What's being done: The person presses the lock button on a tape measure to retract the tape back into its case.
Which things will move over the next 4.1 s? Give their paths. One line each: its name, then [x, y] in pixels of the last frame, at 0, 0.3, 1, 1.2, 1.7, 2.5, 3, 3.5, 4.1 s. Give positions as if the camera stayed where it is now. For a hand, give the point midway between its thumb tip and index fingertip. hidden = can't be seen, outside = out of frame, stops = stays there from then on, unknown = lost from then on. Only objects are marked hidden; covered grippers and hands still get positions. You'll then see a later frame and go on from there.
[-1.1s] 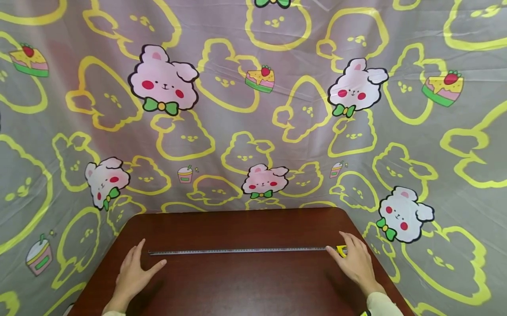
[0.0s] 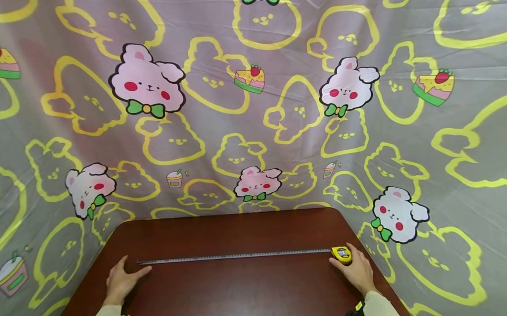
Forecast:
yellow tape measure: [342, 254] [338, 250] [341, 250] [342, 251] [347, 250] [354, 242] [354, 238] [355, 238] [354, 234]
left hand: [135, 262] [145, 261] [139, 266] [138, 266] [135, 258] [128, 259] [122, 255] [120, 252] [119, 248]
right hand: [340, 253] [335, 253] [337, 253] [337, 253] [341, 249] [344, 237] [347, 232] [347, 231] [350, 228]

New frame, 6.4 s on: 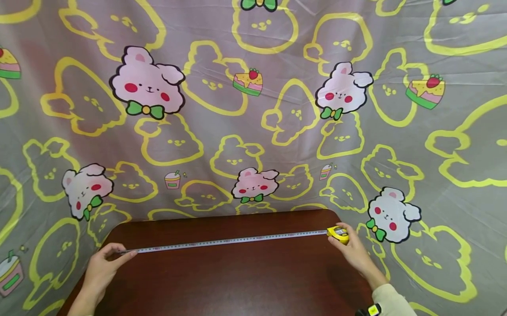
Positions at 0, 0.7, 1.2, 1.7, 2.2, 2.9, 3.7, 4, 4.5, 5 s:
yellow tape measure: [338, 234] [336, 236] [334, 237] [328, 238] [322, 239] [318, 239] [311, 241] [308, 241] [305, 241] [302, 243]
left hand: [130, 252] [132, 252] [136, 250] [141, 251] [145, 250] [148, 249] [155, 249] [159, 249] [162, 247] [166, 248]
right hand: [334, 231] [331, 233] [328, 235] [323, 236] [317, 237] [312, 238] [304, 241] [303, 241] [299, 241] [296, 243]

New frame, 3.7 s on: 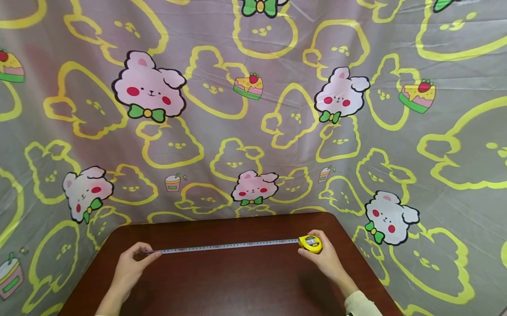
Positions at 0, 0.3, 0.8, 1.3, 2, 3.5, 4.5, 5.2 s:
yellow tape measure: [311, 243] [308, 243] [305, 244] [302, 246] [296, 247] [283, 249] [277, 250] [272, 251]
left hand: [156, 251] [159, 252] [162, 250] [166, 251] [172, 250] [185, 252] [193, 252] [201, 251]
right hand: [304, 243] [302, 243] [298, 244] [295, 245] [289, 247] [276, 249] [270, 250] [265, 250]

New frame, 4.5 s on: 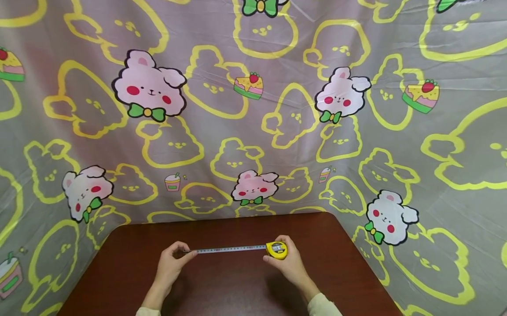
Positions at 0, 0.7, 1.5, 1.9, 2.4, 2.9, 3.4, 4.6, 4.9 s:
yellow tape measure: [277, 250] [271, 251] [266, 253] [262, 253] [258, 254] [255, 253] [252, 254] stops
left hand: [192, 252] [201, 250] [215, 253] [219, 253] [225, 252] [231, 252] [235, 251] [239, 249] [238, 248]
right hand: [269, 249] [265, 250] [259, 253] [255, 254] [251, 254] [247, 253] [244, 254] stops

